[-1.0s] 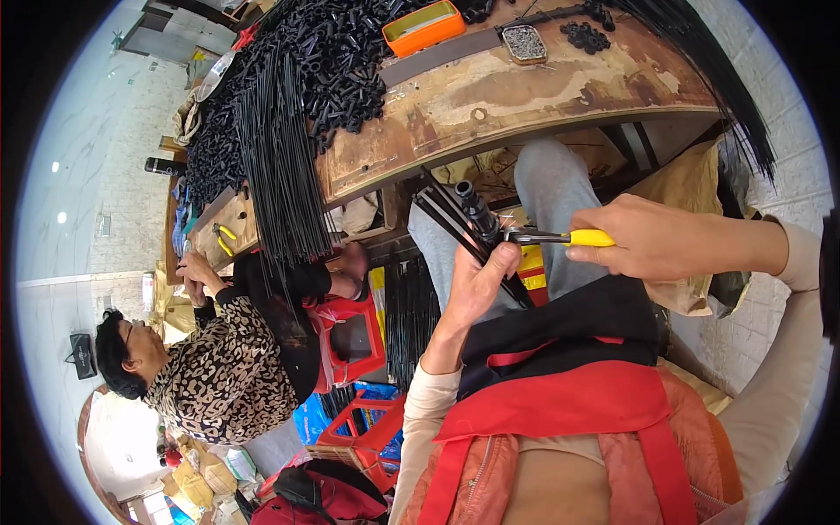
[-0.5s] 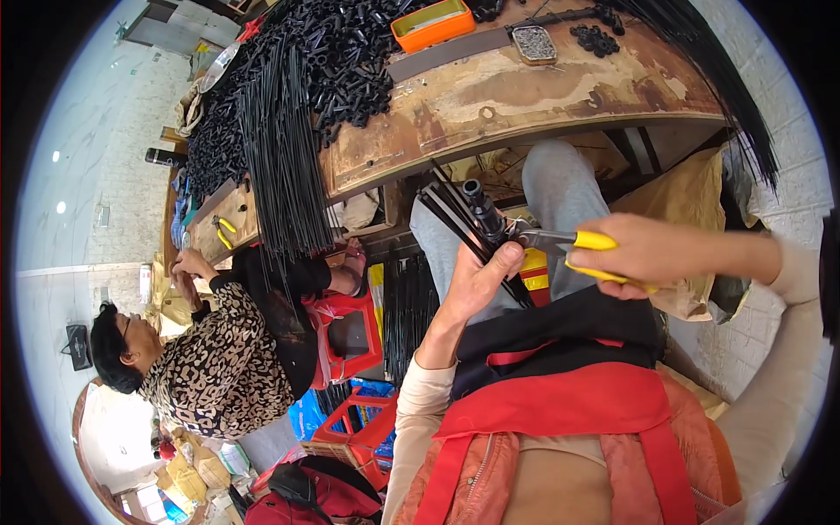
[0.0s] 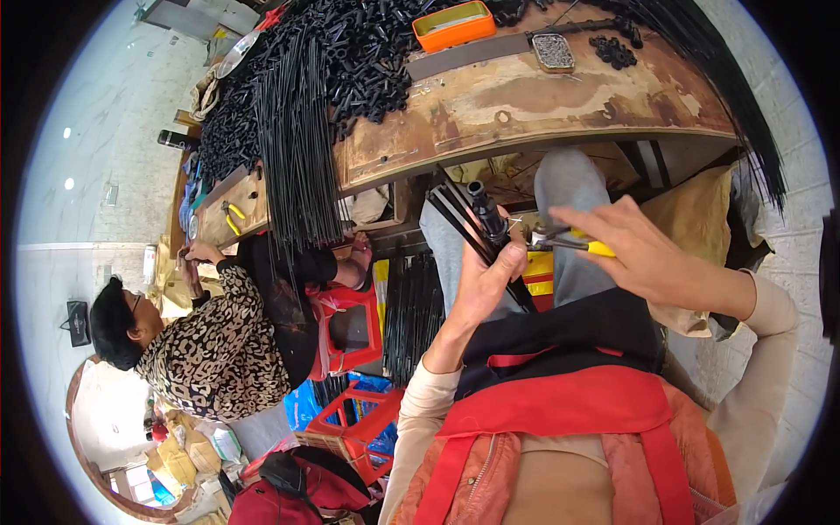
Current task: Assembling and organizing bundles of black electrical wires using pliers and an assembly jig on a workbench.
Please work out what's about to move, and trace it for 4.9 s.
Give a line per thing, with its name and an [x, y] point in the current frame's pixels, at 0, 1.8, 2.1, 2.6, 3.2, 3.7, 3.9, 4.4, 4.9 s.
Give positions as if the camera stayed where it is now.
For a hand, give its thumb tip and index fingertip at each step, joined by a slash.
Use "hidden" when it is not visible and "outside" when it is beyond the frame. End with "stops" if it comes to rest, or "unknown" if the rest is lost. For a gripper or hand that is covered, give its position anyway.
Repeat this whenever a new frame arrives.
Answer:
yellow-handled pliers: [580, 244] [586, 272] [583, 255] [582, 259] [588, 279] [579, 268] [579, 268] [567, 211] [556, 54]
bundle of black rods with plastic hub: [488, 236] [501, 250] [497, 240] [494, 243] [504, 253] [498, 249] [495, 247] [482, 228] [478, 199]
left hand: [521, 243]/[511, 223] [537, 259]/[538, 225] [536, 256]/[537, 220] [538, 259]/[546, 224] [541, 269]/[550, 236] [540, 264]/[531, 243] [537, 264]/[526, 243] [516, 230]/[513, 200] [509, 193]/[509, 179]
right hand: [590, 262]/[557, 218] [606, 313]/[590, 280] [614, 281]/[585, 243] [609, 275]/[586, 232] [616, 315]/[596, 293] [581, 280]/[581, 285] [583, 279]/[585, 296] [580, 223]/[581, 205] [566, 57]/[556, 50]

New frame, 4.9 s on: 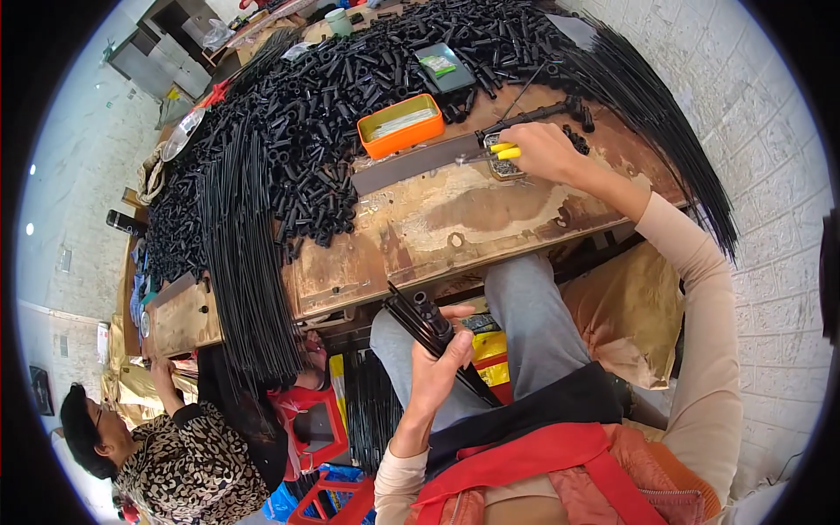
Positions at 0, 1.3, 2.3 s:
yellow-handled pliers: [507, 150] [563, 340] [532, 328]
bundle of black rods with plastic hub: [438, 339] [483, 394] [473, 390]
left hand: [470, 331]/[468, 311] [481, 407]/[500, 340] [476, 402]/[493, 328]
right hand: [518, 152]/[506, 144] [521, 377]/[520, 367] [517, 364]/[521, 353]

